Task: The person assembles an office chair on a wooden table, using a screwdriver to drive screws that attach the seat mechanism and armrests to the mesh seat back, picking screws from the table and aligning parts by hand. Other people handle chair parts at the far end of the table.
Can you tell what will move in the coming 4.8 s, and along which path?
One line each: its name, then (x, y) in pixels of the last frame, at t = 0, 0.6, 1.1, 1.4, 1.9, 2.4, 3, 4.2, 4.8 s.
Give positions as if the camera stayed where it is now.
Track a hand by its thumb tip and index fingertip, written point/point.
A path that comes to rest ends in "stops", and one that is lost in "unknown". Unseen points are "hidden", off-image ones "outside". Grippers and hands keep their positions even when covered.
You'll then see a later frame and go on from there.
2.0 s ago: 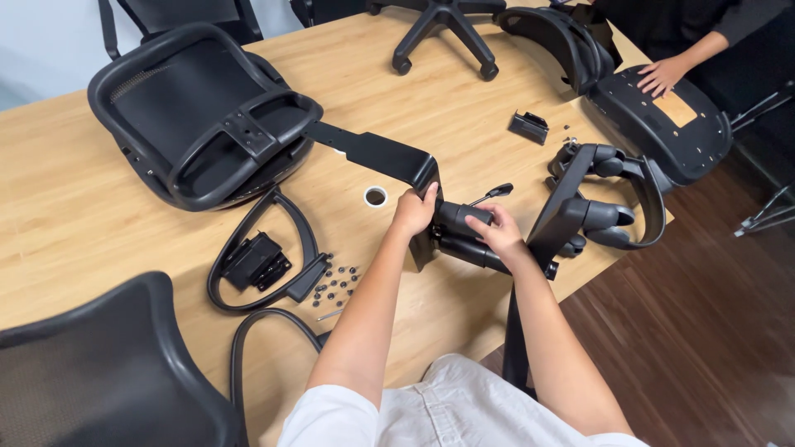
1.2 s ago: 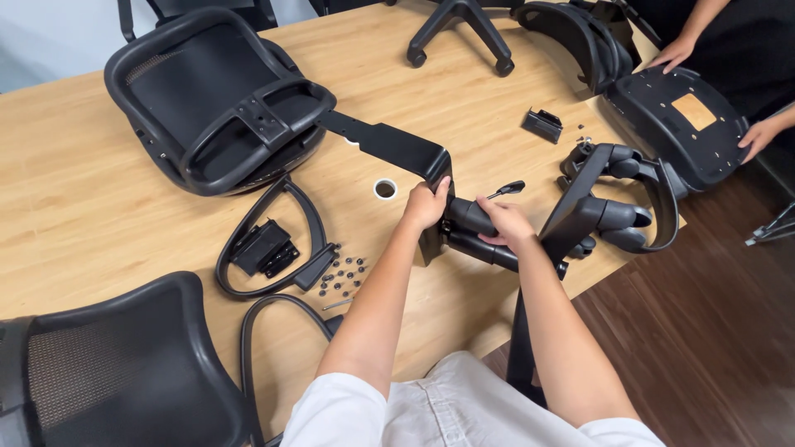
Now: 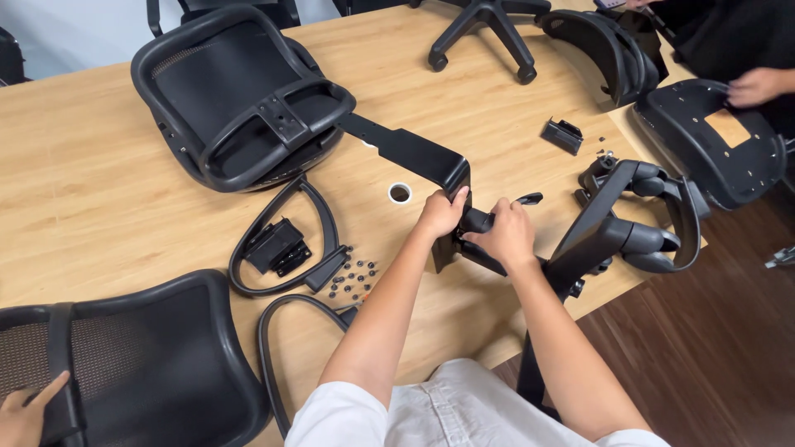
left hand: (466, 190)/(456, 200) (467, 204)/(463, 207) (444, 222)/(455, 217) (446, 224)/(457, 218) (447, 222)/(456, 217) stops
right hand: (469, 234)/(499, 213) (471, 245)/(502, 211) (477, 227)/(496, 227) (472, 229)/(491, 226) (471, 250)/(491, 227) (466, 245)/(489, 217) (473, 247)/(493, 220) (491, 219)/(494, 227) (488, 224)/(490, 225)

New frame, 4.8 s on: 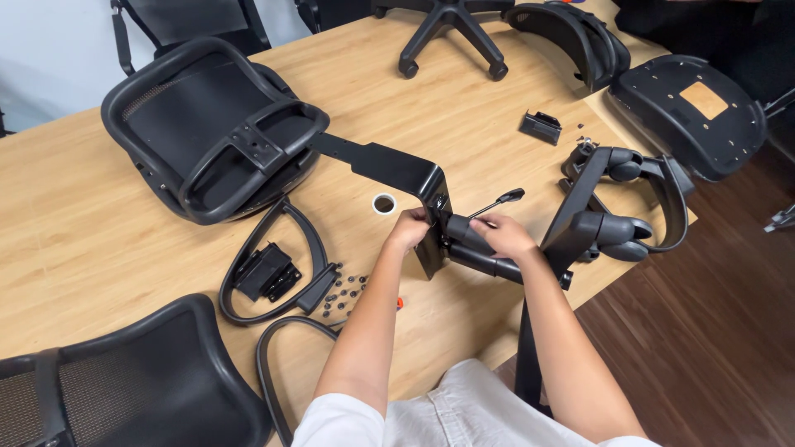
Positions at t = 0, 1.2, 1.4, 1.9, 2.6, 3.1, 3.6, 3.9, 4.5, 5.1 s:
right hand: (474, 222)/(478, 223) (483, 218)/(482, 226) (474, 231)/(482, 216) (456, 249)/(470, 218) (461, 235)/(475, 208) (468, 248)/(476, 211) (474, 236)/(484, 220) (475, 239)/(493, 213) (488, 231)/(499, 210) (493, 229)/(493, 224)

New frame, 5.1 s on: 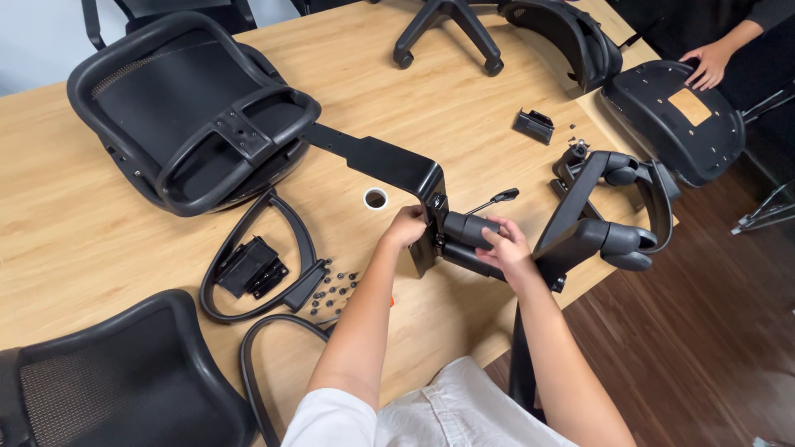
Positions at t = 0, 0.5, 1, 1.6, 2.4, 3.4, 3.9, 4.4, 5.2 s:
black cylindrical tension knob: (471, 230) (470, 229) (466, 231) (463, 231) (480, 232) (472, 226) (462, 229) (475, 239) (403, 265)
long silver bolt: hidden hidden hidden hidden hidden hidden hidden (410, 207) (330, 245)
left hand: (430, 212)/(433, 216) (430, 222)/(436, 213) (431, 217)/(432, 219) (431, 220)/(438, 219) (434, 223)/(440, 214) (430, 223)/(439, 212) (420, 203)/(422, 213) (396, 187)/(399, 206) (328, 264)/(329, 256)
right hand: (487, 226)/(486, 221) (469, 231)/(484, 210) (465, 253)/(468, 215) (453, 245)/(459, 219) (476, 240)/(504, 217) (463, 231)/(478, 216) (454, 243)/(462, 222) (464, 250)/(473, 228) (407, 244)/(394, 254)

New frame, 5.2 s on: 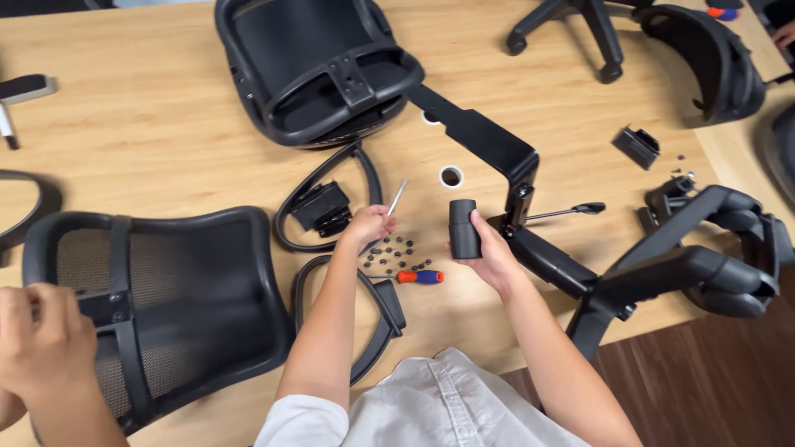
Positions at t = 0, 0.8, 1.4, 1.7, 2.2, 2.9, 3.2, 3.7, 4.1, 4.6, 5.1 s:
black cylindrical tension knob: (465, 230) (440, 237) (426, 242) stops
long silver bolt: (396, 199) (406, 210) (402, 213) (412, 213) (420, 227) (417, 224) hidden hidden hidden hidden hidden
black chair base with gas lift, seat mechanism and L-bracket: (547, 260) (547, 260) (547, 260) (547, 260) (547, 260) (547, 260) (520, 260) (522, 257) (503, 253) (498, 244) (502, 243)
left hand: (388, 216)/(391, 210) (405, 221)/(403, 219) (402, 226)/(399, 225) (401, 223)/(401, 225) (398, 225)/(401, 227) (426, 136)/(437, 147) (446, 141)/(448, 147) (518, 166)/(506, 171) (520, 185)/(519, 188) (503, 206)/(502, 202) (501, 202)/(502, 204)
right hand: (474, 213)/(458, 219) (429, 244)/(440, 224) (419, 255)/(429, 231) (417, 256)/(430, 224) (427, 259)/(448, 221) (474, 150)/(507, 103) (470, 149)/(486, 120) (518, 184)/(511, 185) (502, 221)/(503, 219) (509, 216)/(506, 214) (510, 215)/(509, 213)

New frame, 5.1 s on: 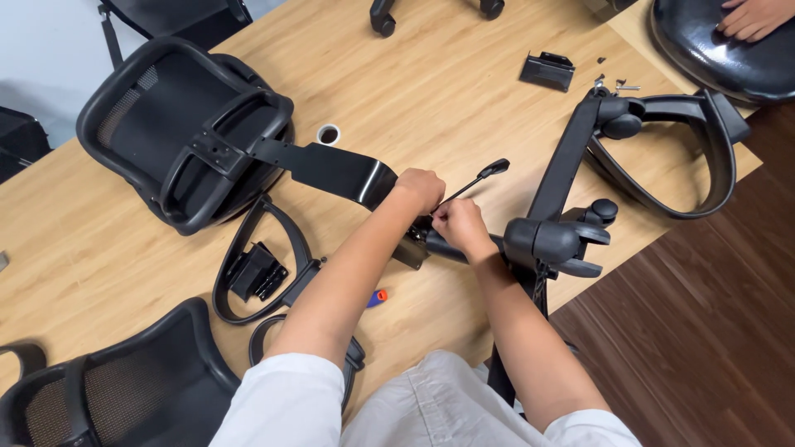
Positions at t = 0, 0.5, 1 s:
left hand: (427, 206)/(429, 206) (428, 204)/(429, 205) (429, 194)/(434, 185)
right hand: (437, 216)/(437, 214) (448, 215)/(446, 216) (432, 196)/(432, 195)

